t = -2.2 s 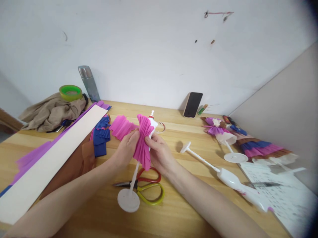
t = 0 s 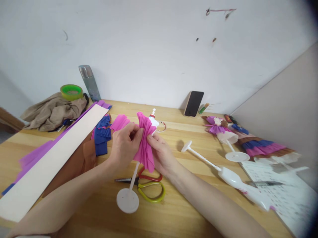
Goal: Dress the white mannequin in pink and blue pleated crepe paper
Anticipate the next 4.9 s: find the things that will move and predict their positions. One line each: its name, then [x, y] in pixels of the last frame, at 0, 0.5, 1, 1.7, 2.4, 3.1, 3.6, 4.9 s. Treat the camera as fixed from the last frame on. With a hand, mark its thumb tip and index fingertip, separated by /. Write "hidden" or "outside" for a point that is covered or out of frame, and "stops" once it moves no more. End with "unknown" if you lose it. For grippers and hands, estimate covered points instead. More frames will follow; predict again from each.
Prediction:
left hand: [141, 129]/[139, 138] [140, 130]/[142, 138] [142, 129]/[142, 136] [142, 133]/[141, 139] [143, 132]/[142, 139] [148, 133]/[141, 135] [149, 135]/[148, 134] [150, 129]/[149, 137]
right hand: [147, 136]/[143, 130] [148, 132]/[145, 128] [149, 131]/[146, 129] [148, 132]/[146, 129] [148, 131]/[146, 128] [147, 132]/[146, 130] [146, 134]/[144, 127] [156, 125]/[145, 126]

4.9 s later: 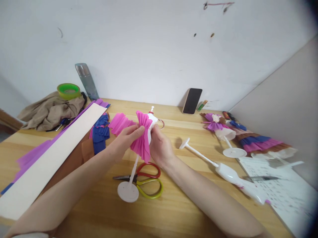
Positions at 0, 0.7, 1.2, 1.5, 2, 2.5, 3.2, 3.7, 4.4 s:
white mannequin on a stand: [151, 127] [147, 127] [146, 121] [150, 120] [141, 122] [140, 117] [142, 106] [138, 110] [135, 110]
pink pleated crepe paper: [143, 136] [141, 140] [140, 135] [141, 132] [133, 131] [135, 128] [140, 126] [136, 131] [134, 132]
left hand: [147, 127]/[146, 135] [144, 132]/[141, 140] [143, 126]/[139, 135] [143, 135]/[139, 144] [138, 135]/[132, 143] [139, 128]/[137, 134] [130, 110]/[133, 107] [130, 112]/[131, 108] [127, 110]/[126, 113]
right hand: [153, 122]/[143, 124] [145, 129]/[141, 131] [154, 120]/[137, 123] [162, 124]/[139, 121] [151, 132]/[140, 122] [136, 143]/[135, 137] [143, 137]/[143, 143] [141, 140]/[143, 149] [139, 141]/[144, 150]

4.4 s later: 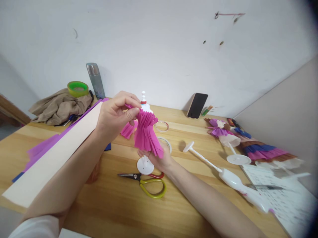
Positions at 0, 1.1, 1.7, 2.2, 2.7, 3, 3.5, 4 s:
white mannequin on a stand: [145, 110] [149, 104] [148, 108] [148, 108] [146, 109] [147, 111] [151, 112] [152, 111]
pink pleated crepe paper: [146, 130] [146, 123] [146, 125] [146, 126] [144, 125] [145, 126] [147, 123] [148, 122]
left hand: [140, 109]/[139, 112] [145, 111]/[142, 111] [139, 113]/[148, 120] [142, 116]/[148, 121] [140, 115]/[145, 124] [143, 117]/[147, 122] [146, 122]/[151, 123] [148, 121]/[154, 122]
right hand: [147, 140]/[151, 150] [146, 135]/[146, 142] [144, 138]/[144, 142] [143, 138]/[143, 141] [156, 131]/[151, 127] [150, 127]/[152, 122] [149, 127]/[154, 126] [149, 125]/[154, 121]

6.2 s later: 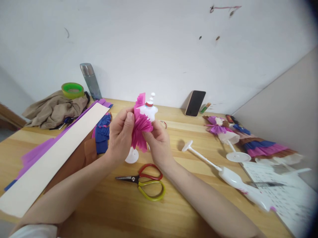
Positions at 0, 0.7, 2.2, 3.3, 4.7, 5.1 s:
left hand: [132, 111]/[143, 114] [133, 107]/[145, 116] [137, 113]/[141, 122] [137, 111]/[144, 111] [130, 115]/[140, 114] [135, 120]/[143, 109]
right hand: [141, 127]/[140, 120] [143, 126]/[144, 122] [140, 129]/[140, 126] [142, 125]/[142, 123] [137, 128]/[144, 129] [137, 127]/[144, 129]

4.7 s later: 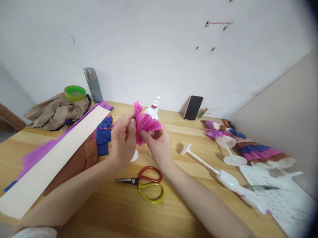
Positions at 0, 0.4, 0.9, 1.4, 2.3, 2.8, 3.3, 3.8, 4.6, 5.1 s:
white mannequin on a stand: [152, 114] [152, 113] [148, 113] [148, 114] [146, 115] [145, 115] [145, 116] [147, 118] [152, 111] [156, 107]
left hand: [134, 118]/[142, 117] [137, 123]/[145, 113] [133, 122]/[140, 105] [135, 122]/[142, 105] [134, 124]/[140, 104] [129, 119]/[137, 105] [129, 122]/[140, 110] [132, 122]/[143, 110] [139, 128]/[147, 117] [146, 129]/[153, 126]
right hand: [139, 130]/[146, 131] [139, 129]/[145, 131] [136, 134]/[143, 135] [137, 133]/[143, 135] [137, 134]/[140, 135] [137, 136]/[139, 134] [137, 135]/[140, 134] [139, 135]/[140, 133] [141, 130]/[146, 130] [145, 126]/[149, 128]

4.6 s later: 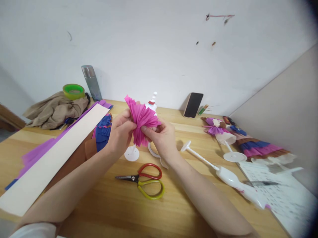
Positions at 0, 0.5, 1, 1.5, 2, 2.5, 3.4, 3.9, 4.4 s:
left hand: [138, 125]/[146, 114] [145, 126]/[152, 124] [141, 120]/[144, 128] [137, 121]/[136, 131] [141, 123]/[140, 129] [139, 122]/[140, 129] [142, 123]/[147, 126] [141, 121]/[143, 129] [142, 121]/[143, 131]

